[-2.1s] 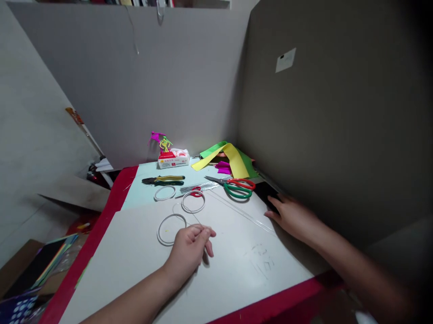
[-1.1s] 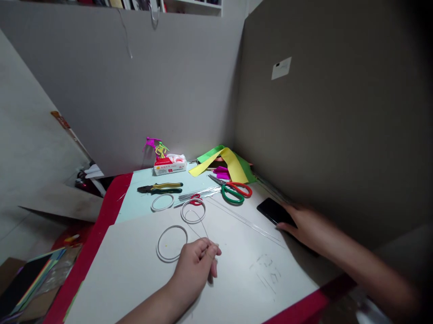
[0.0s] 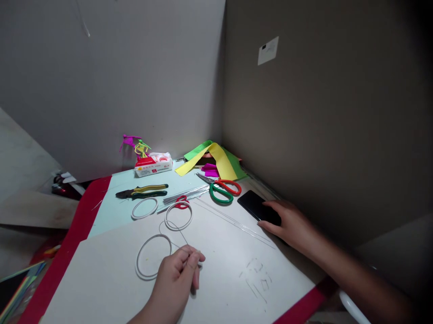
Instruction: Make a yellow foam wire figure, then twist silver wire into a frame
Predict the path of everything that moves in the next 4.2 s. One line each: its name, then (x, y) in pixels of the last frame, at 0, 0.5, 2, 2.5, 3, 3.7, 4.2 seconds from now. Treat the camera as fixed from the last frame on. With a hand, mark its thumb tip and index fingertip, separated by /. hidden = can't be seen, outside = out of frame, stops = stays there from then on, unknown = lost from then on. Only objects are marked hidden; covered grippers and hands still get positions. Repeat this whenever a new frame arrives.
black smartphone: (260, 209) (260, 210) (268, 215) stops
long thin silver wire: (186, 242) (187, 241) (195, 245) (195, 244) (194, 245) (196, 247) (197, 251)
left hand: (200, 250)/(204, 261) (202, 248)/(205, 260) (204, 252)/(204, 278) (203, 252)/(203, 280) (203, 254)/(202, 283) (205, 256)/(206, 281) (206, 264)/(203, 293)

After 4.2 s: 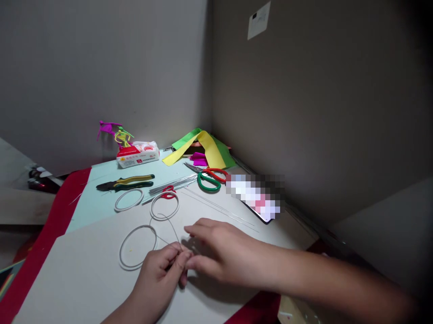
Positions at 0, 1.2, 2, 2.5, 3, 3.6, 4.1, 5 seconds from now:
long thin silver wire: (179, 241) (174, 237) (168, 238) (169, 239) (169, 242) (170, 245) stops
left hand: (188, 253)/(184, 281) (172, 243)/(175, 257) (175, 239)/(182, 250) (173, 245)/(175, 253) (174, 249)/(174, 258) (173, 254)/(176, 263) (173, 256)/(174, 267) (174, 253)/(173, 266)
right hand: (192, 266)/(183, 241) (171, 233)/(175, 234) (164, 235)/(169, 235) (167, 237)/(170, 238) (161, 239)/(168, 240) stops

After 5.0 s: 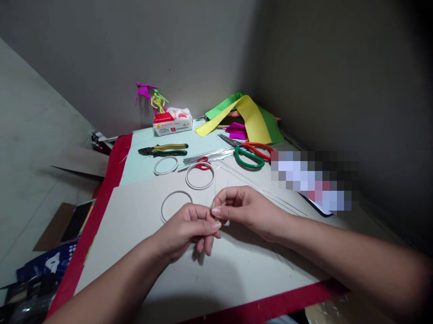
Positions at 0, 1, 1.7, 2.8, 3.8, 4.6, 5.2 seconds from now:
long thin silver wire: (216, 217) (219, 226) (221, 220) (225, 226) (204, 209) (200, 202) (201, 211)
left hand: (220, 224)/(219, 236) (211, 248)/(203, 264) (213, 249)/(201, 262) (223, 231)/(235, 243) (198, 216)/(185, 226) (204, 202)/(210, 206) (204, 205)/(200, 237)
right hand: (212, 212)/(215, 212) (241, 181)/(221, 180) (235, 176)/(226, 184) (222, 199)/(219, 210) (216, 199)/(215, 205) (206, 204)/(207, 208) (205, 217)/(211, 230)

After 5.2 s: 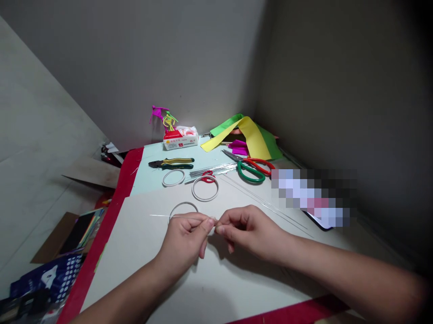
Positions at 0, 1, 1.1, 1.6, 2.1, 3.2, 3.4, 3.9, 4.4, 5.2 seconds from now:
yellow and green pliers: (170, 164) (170, 164) (170, 164) (170, 164) (166, 165) (194, 153) (221, 182) (240, 207) (240, 229) (242, 225)
long thin silver wire: (212, 223) (212, 220) (214, 223) (211, 228) (215, 249) (219, 237) (216, 231) (206, 227) (183, 209) (168, 208)
left hand: (214, 217)/(211, 247) (217, 221)/(214, 240) (218, 221)/(213, 241) (218, 226)/(213, 238) (218, 236)/(212, 248) (219, 225)/(219, 235) (216, 219)/(215, 231) (207, 217)/(205, 230) (186, 201)/(182, 215) (178, 203)/(166, 222)
right hand: (216, 228)/(221, 241) (219, 229)/(220, 227) (220, 229)/(220, 226) (214, 230)/(218, 230) (170, 168)/(172, 163) (192, 144)/(189, 158) (218, 177)/(217, 183) (256, 236)/(253, 236) (242, 253)/(238, 260) (245, 259)/(229, 242)

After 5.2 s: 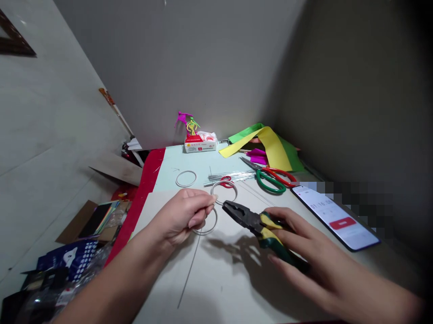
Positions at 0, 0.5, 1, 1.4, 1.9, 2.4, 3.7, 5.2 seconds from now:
yellow and green pliers: (265, 229) (250, 212) (254, 211) (253, 212) (254, 215) (259, 229) (283, 243) (205, 164)
long thin silver wire: (212, 202) (204, 197) (205, 200) (204, 203) (202, 205) (207, 205) (222, 212) (200, 191)
left hand: (219, 199)/(210, 213) (209, 196)/(200, 208) (212, 199)/(200, 211) (214, 201)/(197, 213) (212, 201)/(196, 215) (213, 200)/(198, 218) (222, 208)/(212, 233) (204, 188)/(205, 200)
right hand: (277, 255)/(261, 239) (261, 224)/(256, 220) (270, 225)/(259, 218) (272, 231)/(256, 217) (270, 237)/(267, 229) (274, 251)/(259, 242) (306, 269)/(299, 286) (206, 199)/(205, 186)

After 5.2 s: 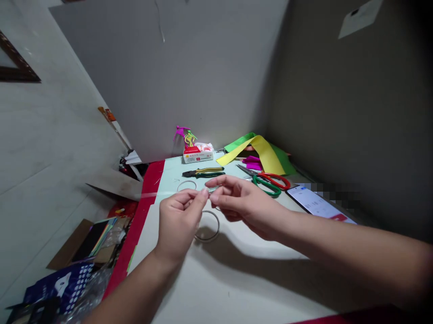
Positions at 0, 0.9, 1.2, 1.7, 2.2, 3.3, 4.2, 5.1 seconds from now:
long thin silver wire: (205, 193) (242, 219) (243, 222) (249, 222) (238, 215) (194, 197) (183, 198) (224, 222)
thin silver wire strand: hidden hidden hidden hidden hidden hidden (277, 198) (240, 225)
left hand: (208, 190)/(209, 201) (241, 215)/(246, 227) (242, 218)/(251, 234) (246, 221)/(252, 235) (236, 215)/(234, 227) (215, 190)/(214, 195) (209, 186)/(212, 189) (238, 220)/(230, 236)
right hand: (211, 198)/(209, 188) (253, 217)/(252, 225) (252, 218)/(252, 227) (257, 219)/(258, 228) (246, 216)/(244, 218) (273, 201)/(276, 203) (280, 206)/(283, 208) (238, 229)/(235, 231)

